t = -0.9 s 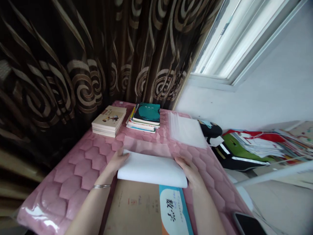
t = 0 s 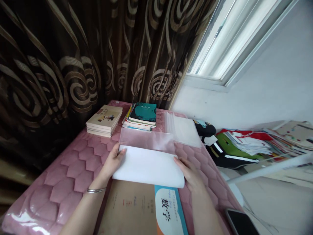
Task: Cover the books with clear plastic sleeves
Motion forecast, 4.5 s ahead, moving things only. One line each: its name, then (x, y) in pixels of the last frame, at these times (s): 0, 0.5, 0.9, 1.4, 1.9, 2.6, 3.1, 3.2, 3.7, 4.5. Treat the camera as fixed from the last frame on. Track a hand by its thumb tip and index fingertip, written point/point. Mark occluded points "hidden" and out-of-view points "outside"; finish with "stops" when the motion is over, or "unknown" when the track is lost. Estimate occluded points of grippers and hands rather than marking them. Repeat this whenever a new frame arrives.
left hand: (127, 150)/(126, 145) (127, 150)/(126, 146) (127, 150)/(126, 147) (127, 149)/(125, 149) (125, 148)/(123, 153) stops

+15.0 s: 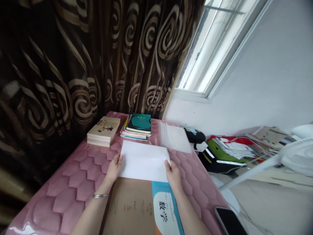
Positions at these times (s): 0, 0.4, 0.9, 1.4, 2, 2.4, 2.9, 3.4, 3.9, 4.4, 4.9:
left hand: (124, 156)/(123, 156) (125, 161)/(124, 156) (123, 162)/(122, 157) (141, 162)/(143, 154) (142, 159)/(142, 150) (142, 158)/(142, 150) (126, 154)/(126, 147) (145, 159)/(143, 150) (142, 159)/(142, 150) (135, 156)/(133, 148) (146, 160)/(143, 151)
right hand: (166, 160)/(165, 165) (164, 161)/(165, 162) (163, 163)/(162, 158) (163, 164)/(160, 160) (149, 158)/(150, 153) (146, 157)/(151, 151) (151, 158)/(156, 152) (151, 158)/(157, 151) (140, 156)/(144, 151) (152, 158)/(157, 152) (152, 158)/(157, 152)

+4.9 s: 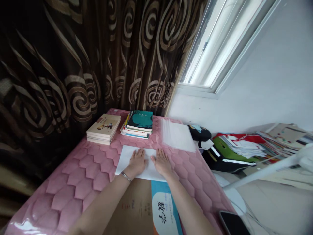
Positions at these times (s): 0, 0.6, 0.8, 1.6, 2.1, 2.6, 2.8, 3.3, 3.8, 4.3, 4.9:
left hand: (145, 159)/(143, 149) (141, 158)/(140, 149) (141, 156)/(137, 147) (126, 165)/(127, 158) (126, 166)/(126, 158) (126, 166)/(125, 159) (126, 167)/(126, 158) (126, 167)/(125, 159) (126, 167)/(126, 158) (126, 166)/(126, 158) (139, 168)/(139, 160)
right hand: (152, 156)/(158, 150) (139, 155)/(143, 149) (152, 156)/(158, 150) (147, 156)/(151, 152) (122, 146)/(127, 147) (122, 156)/(127, 149) (122, 151)/(127, 148) (122, 152)/(126, 148) (122, 146)/(128, 147) (134, 160)/(134, 153) (159, 163)/(156, 163)

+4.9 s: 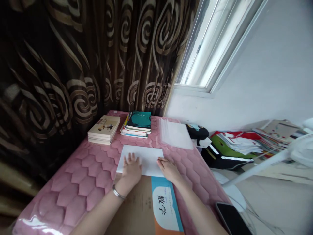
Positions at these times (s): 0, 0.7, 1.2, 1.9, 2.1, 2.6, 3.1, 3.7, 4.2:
left hand: (139, 166)/(139, 158) (164, 169)/(160, 160) (164, 170)/(162, 161) (164, 170)/(163, 161) (164, 170)/(162, 161) (164, 170)/(163, 161) (164, 170)/(161, 161) (137, 154)/(137, 146) (138, 154)/(137, 146)
right hand: (158, 161)/(155, 161) (160, 154)/(163, 156) (161, 153)/(164, 153) (161, 148)/(165, 150) (162, 153)/(165, 153) (160, 150)/(164, 152) (161, 155)/(159, 149) (151, 156)/(150, 151) (153, 154)/(157, 150)

